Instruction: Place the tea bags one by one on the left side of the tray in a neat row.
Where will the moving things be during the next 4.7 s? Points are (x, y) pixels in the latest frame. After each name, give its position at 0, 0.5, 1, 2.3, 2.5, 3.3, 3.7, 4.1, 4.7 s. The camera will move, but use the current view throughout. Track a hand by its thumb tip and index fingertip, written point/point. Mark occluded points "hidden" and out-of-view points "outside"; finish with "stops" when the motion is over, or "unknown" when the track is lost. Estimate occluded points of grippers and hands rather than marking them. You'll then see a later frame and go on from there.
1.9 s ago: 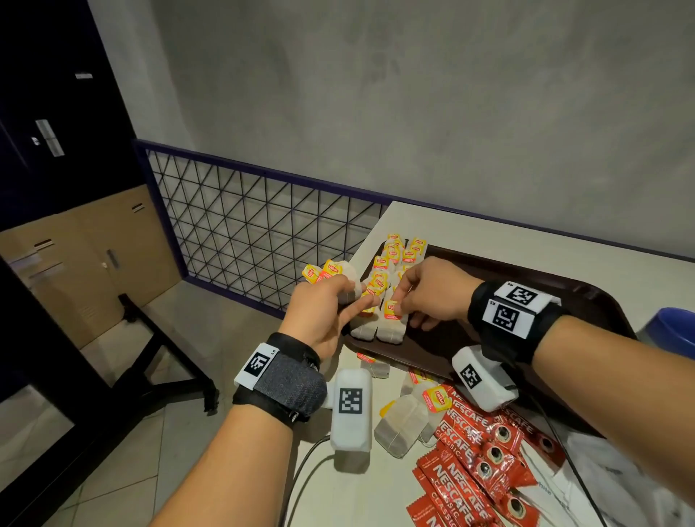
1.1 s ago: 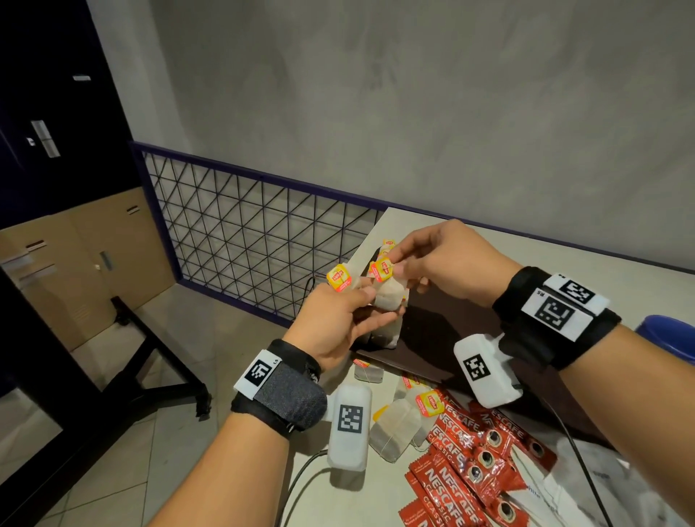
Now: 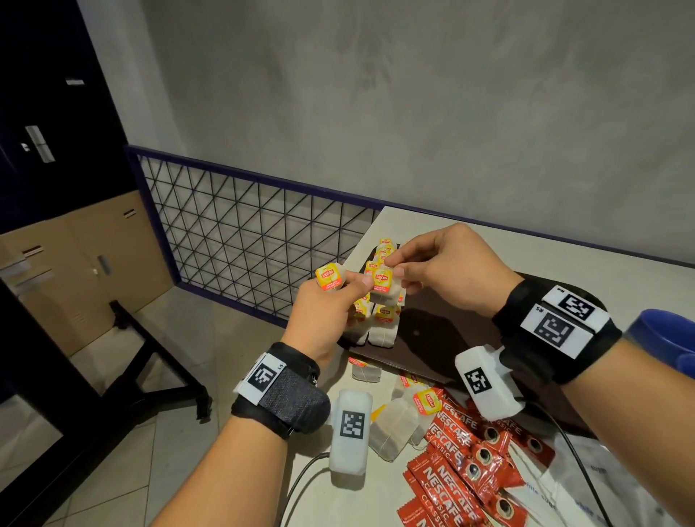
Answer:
tea bag with yellow tag: (384, 285) (385, 283) (385, 281) (385, 288) (388, 284) (383, 283) (383, 277) (384, 270) (381, 276)
tea bag with yellow tag: (331, 277) (331, 273) (341, 281) (337, 276) (344, 282) (338, 280) (339, 276) (351, 284) (349, 285)
left hand: (371, 276)/(376, 283) (360, 280)/(360, 287) (377, 286)/(384, 295) (373, 286)/(377, 292) (387, 281)/(387, 292) (378, 281)/(378, 283) (375, 273)/(378, 276) (385, 288)/(392, 289) (381, 280)/(385, 288)
right hand: (396, 268)/(386, 266) (396, 262)/(385, 262) (395, 260)/(383, 258) (394, 280)/(386, 270) (392, 265)/(384, 256) (392, 263)/(381, 258) (384, 270)/(382, 262) (388, 258)/(382, 250) (383, 261)/(376, 260)

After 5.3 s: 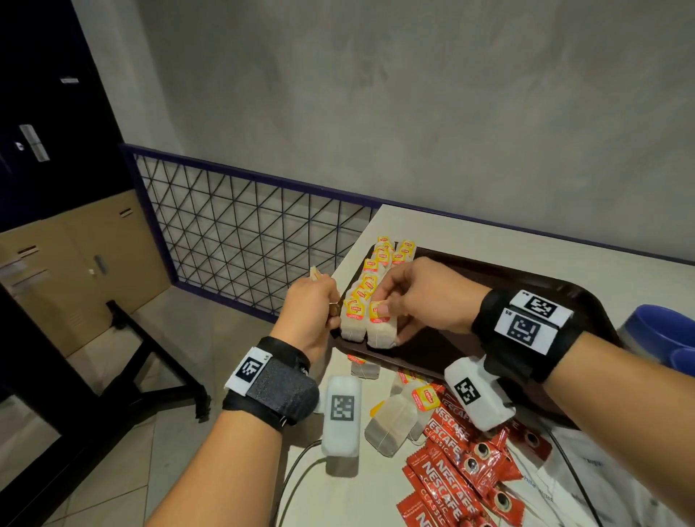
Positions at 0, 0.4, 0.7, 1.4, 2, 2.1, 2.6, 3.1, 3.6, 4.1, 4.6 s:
tea bag with yellow tag: (316, 274) (314, 270) (333, 266) (379, 284) (382, 332) (381, 333) (384, 337) (385, 336) (384, 332) stops
left hand: (330, 293)/(330, 289) (321, 299)/(320, 290) (331, 285)/(339, 279) (374, 298)/(374, 285) (362, 295)/(355, 297) (363, 293)/(356, 296) (364, 303)/(362, 313) (371, 311)/(370, 324) (366, 303)/(363, 311) (373, 303)/(364, 313) (369, 308)/(372, 319)
right hand: (381, 310)/(377, 306) (377, 323)/(375, 317) (381, 305)/(384, 298) (384, 270)/(382, 271) (383, 316)/(381, 317) (381, 317)/(380, 316) (396, 305)/(398, 297) (398, 340)/(392, 309) (389, 344)/(390, 309) (401, 333)/(406, 317) (394, 341)/(393, 335)

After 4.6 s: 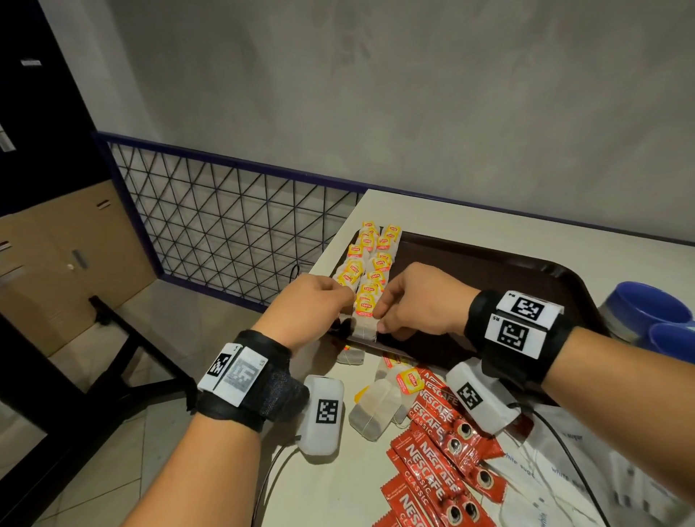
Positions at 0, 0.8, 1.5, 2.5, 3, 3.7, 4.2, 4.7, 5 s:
left hand: (352, 293)/(355, 305) (361, 288)/(359, 293) (346, 279)/(344, 276) (347, 286)/(345, 281) stops
right hand: (378, 326)/(377, 320) (392, 297)/(380, 295) (395, 277)/(392, 278) (361, 259)/(355, 258) (405, 250)/(402, 260) (401, 246)/(399, 251) (400, 233)/(401, 240) (390, 203)/(398, 220) (394, 204)/(403, 221)

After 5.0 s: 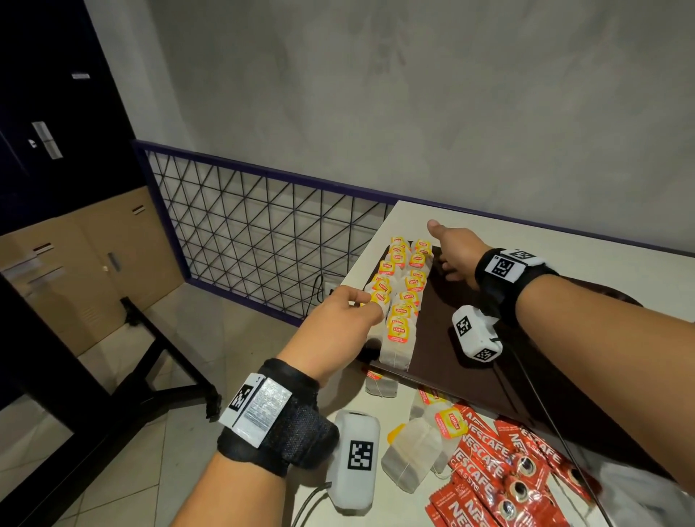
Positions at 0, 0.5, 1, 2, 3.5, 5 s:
tea bag with yellow tag: (446, 434) (446, 434) (440, 420) (546, 432) (429, 403) (542, 442)
tea bag with yellow tag: (413, 454) (413, 454) (423, 447) (437, 424) hidden hidden
left hand: (384, 309)/(377, 301) (393, 307)/(399, 316) (431, 449)/(420, 399) (425, 382)/(431, 372) (390, 363)/(392, 384) (535, 404)/(546, 424)
right hand: (431, 219)/(438, 237) (451, 355)/(452, 366) (452, 420)/(470, 427) (543, 398)/(529, 385) (602, 344)/(610, 343) (572, 377)/(548, 348)

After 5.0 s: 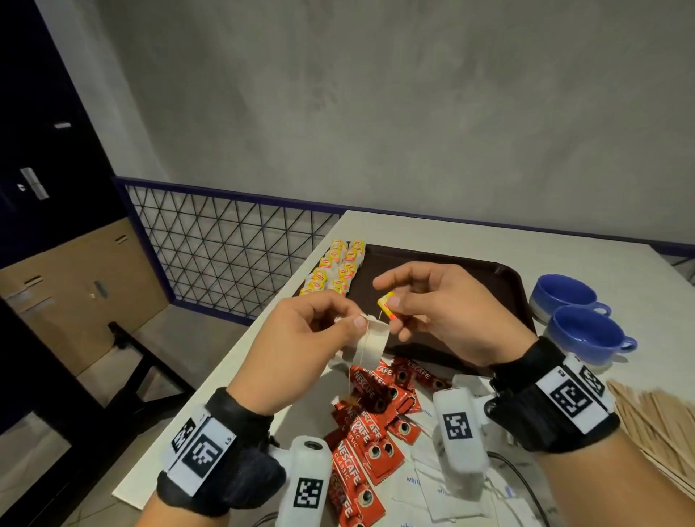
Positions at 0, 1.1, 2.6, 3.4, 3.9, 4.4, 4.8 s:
tea bag with yellow tag: (369, 341) (365, 341) (366, 310) (304, 303) (303, 310) (297, 313) (297, 315)
tea bag with yellow tag: hidden hidden hidden (275, 318) (269, 312) (266, 315) (266, 306)
left hand: (359, 317)/(362, 326) (353, 316)/(353, 345) (345, 308)/(351, 314) (270, 305)/(279, 301) (264, 296)/(272, 292) (261, 299)/(271, 295) (260, 298)/(270, 287)
right hand: (391, 304)/(378, 289) (378, 313)/(371, 302) (378, 295)/(376, 295) (305, 291)/(308, 289) (301, 292)/(309, 288) (304, 310)/(314, 311) (313, 313)/(296, 310)

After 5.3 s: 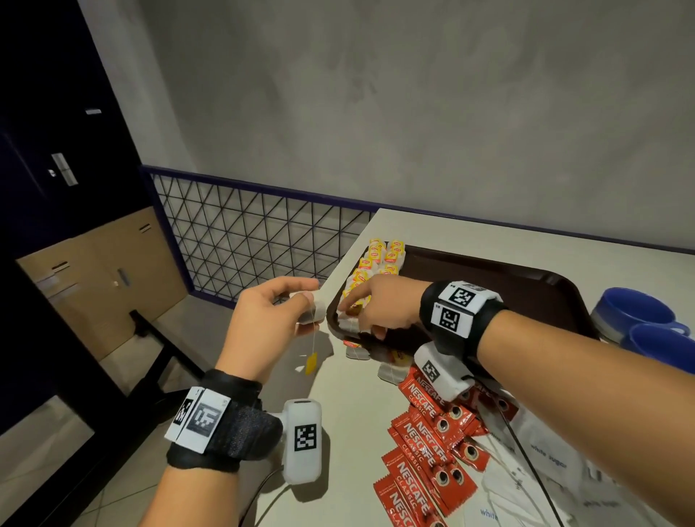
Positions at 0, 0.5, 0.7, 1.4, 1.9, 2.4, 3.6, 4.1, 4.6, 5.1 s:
tea bag with yellow tag: (312, 308) (401, 274) (420, 274) (428, 300) (437, 350) (446, 346) (444, 328) (435, 330) (417, 290) (375, 320)
left hand: (305, 295)/(319, 288) (385, 261)/(399, 249) (411, 269)/(406, 234) (442, 285)/(431, 276) (433, 333)/(432, 338) (437, 325)/(437, 332) (438, 318)/(433, 285) (436, 353)/(429, 328) (366, 301)/(367, 301) (342, 338)/(362, 321)
right hand: (362, 321)/(337, 310) (396, 321)/(388, 315) (412, 336)/(408, 338) (447, 334)/(438, 323) (465, 320)/(449, 307) (462, 310)/(460, 299) (454, 312)/(453, 303) (447, 318)/(440, 312) (431, 280)/(431, 280) (379, 307)/(378, 306)

